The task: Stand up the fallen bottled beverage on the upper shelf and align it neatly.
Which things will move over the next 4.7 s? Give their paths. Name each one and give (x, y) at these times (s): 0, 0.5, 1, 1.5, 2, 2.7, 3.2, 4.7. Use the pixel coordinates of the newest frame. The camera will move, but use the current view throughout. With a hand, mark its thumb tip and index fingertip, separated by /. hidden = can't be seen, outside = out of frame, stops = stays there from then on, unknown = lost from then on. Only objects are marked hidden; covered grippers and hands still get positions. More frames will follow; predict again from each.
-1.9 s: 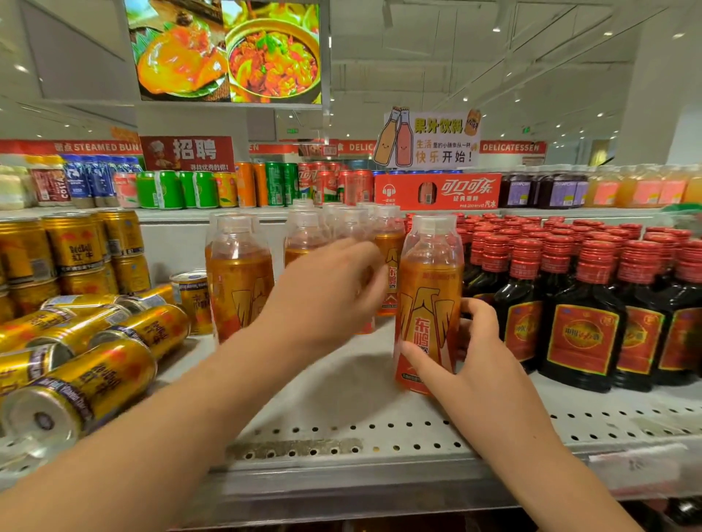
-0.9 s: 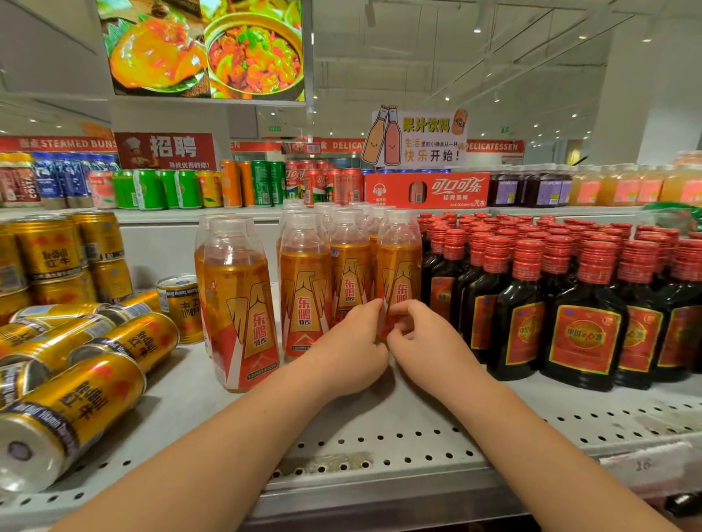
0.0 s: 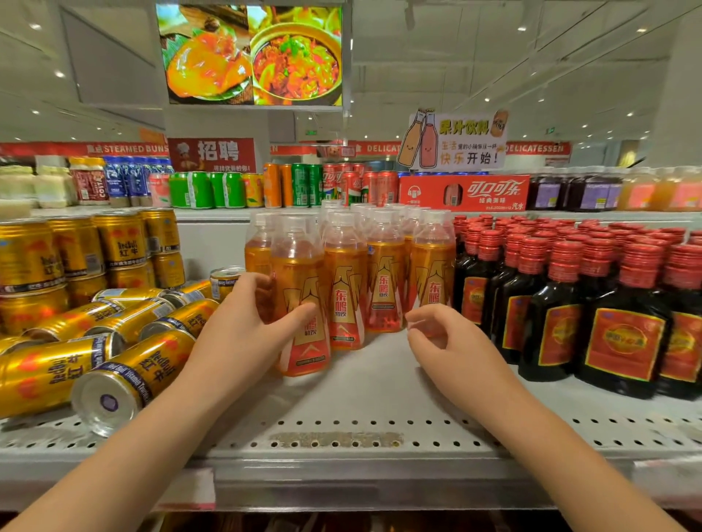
orange energy drink bottle: (298, 296) (408, 302) (411, 298) (433, 295) (446, 292) (448, 288) stops
orange energy drink bottle: (260, 263) (260, 263) (270, 275) (291, 301) (384, 296) (395, 285) stops
left hand: (317, 303)/(284, 280) (336, 268)/(324, 260) (300, 273)/(259, 260) (304, 303)/(279, 272) (399, 312)/(368, 274) (393, 308)/(372, 300) (391, 314)/(381, 326) (353, 315)/(322, 296)
right hand: (411, 329)/(403, 312) (394, 340)/(427, 287) (398, 328)/(432, 285) (407, 325)/(449, 296) (422, 322)/(462, 290) (453, 328)/(455, 324) (448, 330)/(437, 328) (429, 341)/(425, 360)

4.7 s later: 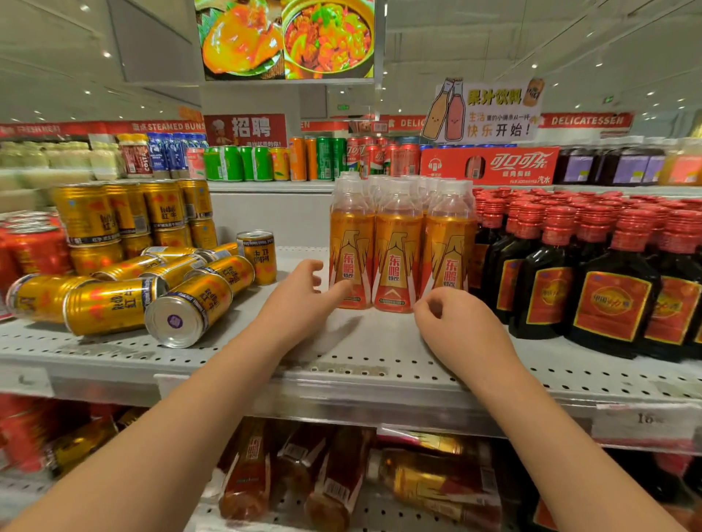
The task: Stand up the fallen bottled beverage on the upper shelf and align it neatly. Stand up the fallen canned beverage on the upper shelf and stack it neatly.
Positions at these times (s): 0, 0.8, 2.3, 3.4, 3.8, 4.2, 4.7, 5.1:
gold Red Bull can: (189, 307) (189, 307) (206, 274) (277, 310) (307, 304) (325, 304) stops
gold Red Bull can: (113, 306) (113, 306) (107, 277) (279, 231) (303, 232) (329, 231) stops
gold Red Bull can: (46, 297) (46, 297) (46, 297) (46, 297) (46, 297) (46, 297) (73, 305) (79, 302)
left hand: (352, 274)/(327, 258) (125, 382)/(144, 369) (89, 285)/(105, 228) (271, 214)/(274, 185) (285, 228)/(294, 188) (138, 261)/(148, 257) (56, 319)/(84, 275) (59, 327)/(75, 258)
right hand: (421, 300)/(416, 317) (321, 374)/(325, 364) (149, 300)/(211, 252) (238, 308)/(285, 257) (274, 287)/(313, 250) (298, 280)/(371, 235) (163, 302)/(177, 260) (149, 288)/(195, 275)

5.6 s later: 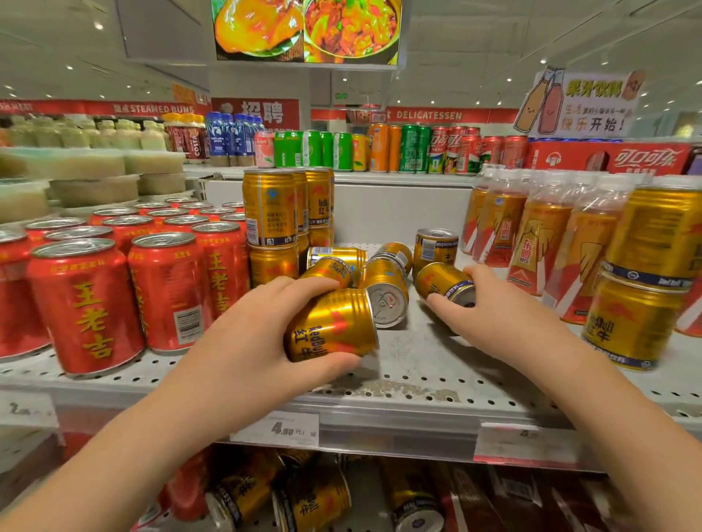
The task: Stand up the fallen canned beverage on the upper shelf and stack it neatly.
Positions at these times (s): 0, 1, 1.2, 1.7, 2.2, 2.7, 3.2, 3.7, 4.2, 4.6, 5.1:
gold Red Bull can: (331, 326) (401, 285) (416, 221) (489, 229) (520, 229) (547, 224) stops
gold Red Bull can: (446, 286) (474, 303) (476, 309) (484, 314) (513, 308) (536, 294) stops
gold Red Bull can: (435, 253) (435, 253) (435, 253) (435, 253) (435, 253) (435, 253) (435, 253) (436, 260) (430, 239) (493, 279) (513, 323)
gold Red Bull can: (384, 293) (384, 293) (384, 293) (384, 293) (384, 293) (384, 293) (384, 293) (382, 282) (388, 287) (401, 293) (403, 297)
left hand: (358, 368)/(347, 282) (433, 276)/(417, 253) (450, 210)/(424, 199) (521, 213)/(498, 208) (534, 256)/(506, 229) (496, 288)/(480, 246) (444, 305)/(441, 262) (411, 304)/(410, 267) (409, 304)/(406, 264) (417, 309)/(409, 269) (414, 310)/(408, 271)
right hand: (427, 293)/(459, 274) (473, 320)/(484, 266) (469, 330)/(487, 269) (476, 316)/(486, 272) (508, 304)/(535, 251) (527, 306)/(525, 263) (449, 243)/(444, 207) (413, 256)/(466, 247) (404, 250)/(432, 234) (462, 291)/(497, 249) (479, 328)/(486, 291)

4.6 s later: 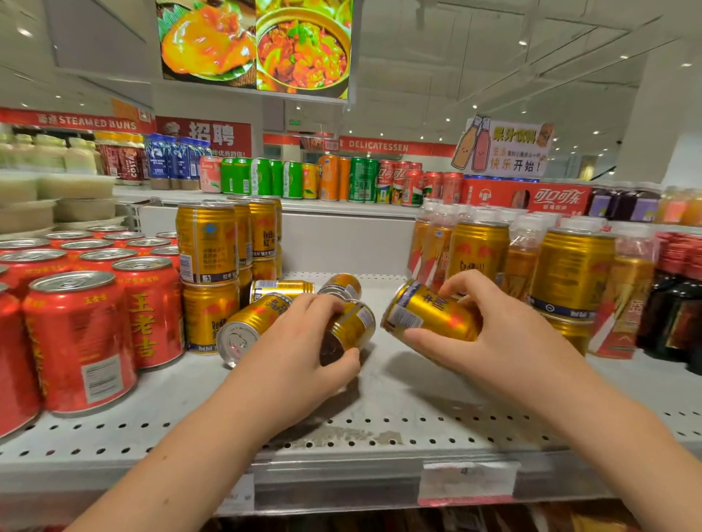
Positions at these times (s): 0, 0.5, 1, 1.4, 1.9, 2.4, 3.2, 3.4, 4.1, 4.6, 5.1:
gold Red Bull can: (431, 319) (451, 360) (412, 349) (414, 343) (415, 344) (414, 342) (412, 346) (413, 348) (424, 335) (427, 324) (427, 324)
gold Red Bull can: (347, 331) (347, 334) (351, 332) (343, 322) (373, 276) (380, 259) (401, 264) (421, 267) (432, 260) stops
gold Red Bull can: (253, 328) (253, 328) (253, 328) (253, 328) (253, 328) (253, 328) (253, 328) (253, 328) (253, 328) (271, 322) (266, 327)
gold Red Bull can: (341, 290) (341, 290) (341, 290) (341, 290) (341, 290) (341, 290) (341, 290) (341, 290) (341, 290) (341, 290) (329, 301)
left hand: (361, 348)/(354, 307) (359, 349)/(353, 308) (362, 346)/(357, 304) (371, 329)/(334, 302) (394, 268)/(363, 240) (403, 245)/(369, 238) (448, 246)/(418, 215) (467, 251)/(445, 218) (435, 312)/(421, 302) (293, 316)/(267, 294) (269, 324)/(260, 295)
right hand: (402, 333)/(435, 289) (419, 369)/(427, 327) (375, 358)/(385, 297) (396, 355)/(422, 301) (402, 350)/(414, 318) (403, 350)/(414, 320) (403, 348)/(411, 319) (403, 346)/(414, 311) (421, 348)/(445, 350) (314, 329)/(331, 273) (305, 318)/(322, 288)

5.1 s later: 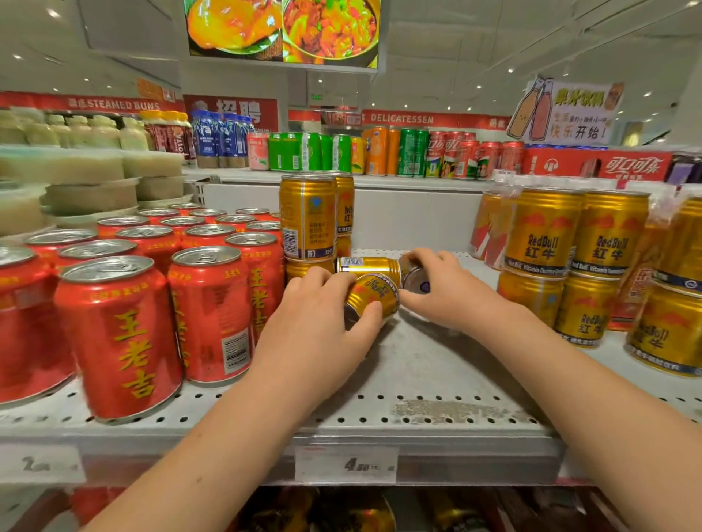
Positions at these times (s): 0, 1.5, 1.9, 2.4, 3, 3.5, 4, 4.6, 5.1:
gold Red Bull can: (367, 302) (411, 267) (472, 237) (501, 241) (512, 237) (518, 238) (518, 238) (518, 238) (458, 233)
gold Red Bull can: (415, 276) (491, 316) (500, 329) (496, 333) (507, 326) (517, 326) (526, 326) (526, 326) (466, 319)
gold Red Bull can: (369, 270) (369, 270) (369, 270) (369, 270) (369, 270) (370, 277) (381, 275) (360, 270) (354, 264)
left hand: (379, 298)/(359, 269) (422, 264)/(395, 238) (483, 227)/(419, 185) (534, 214)/(474, 146) (502, 236)/(461, 214) (389, 287)/(381, 256) (410, 264)/(377, 259) (384, 263)/(368, 232) (424, 282)/(408, 253)
right hand: (393, 293)/(404, 263) (452, 346)/(480, 285) (463, 358)/(476, 296) (459, 350)/(482, 296) (470, 343)/(522, 298) (505, 323)/(532, 288) (513, 326)/(533, 290) (503, 335)/(518, 288) (447, 327)/(460, 282)

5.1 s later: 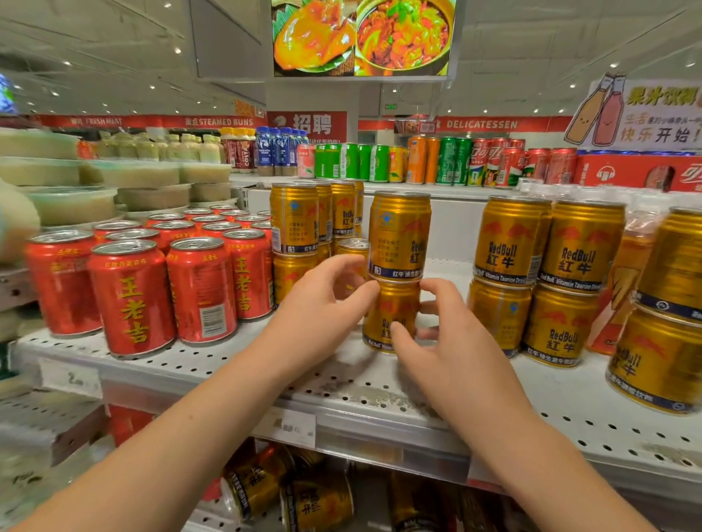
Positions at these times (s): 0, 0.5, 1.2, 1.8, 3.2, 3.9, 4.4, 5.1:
gold Red Bull can: (498, 316) (498, 316) (498, 316) (498, 316) (473, 320) (444, 322) (438, 317) (405, 301)
gold Red Bull can: (511, 240) (511, 240) (511, 240) (511, 240) (486, 240) (461, 240) (457, 236) (413, 229)
gold Red Bull can: (398, 236) (334, 222) (334, 222) (332, 223) (343, 222) stops
gold Red Bull can: (392, 314) (331, 292) (326, 287) (329, 287) (346, 286) stops
left hand: (374, 279)/(371, 253) (345, 201)/(328, 173) (347, 195)/(352, 180) (326, 185)/(341, 181) (517, 272)/(482, 241) (484, 242)/(457, 172) (481, 232)/(476, 191) (424, 205)/(431, 178)
right hand: (388, 322)/(406, 282) (335, 291)/(369, 251) (321, 285)/(352, 259) (331, 289)/(355, 264) (497, 333)/(511, 289) (427, 321)/(455, 296) (436, 313)/(445, 291) (396, 308)/(419, 280)

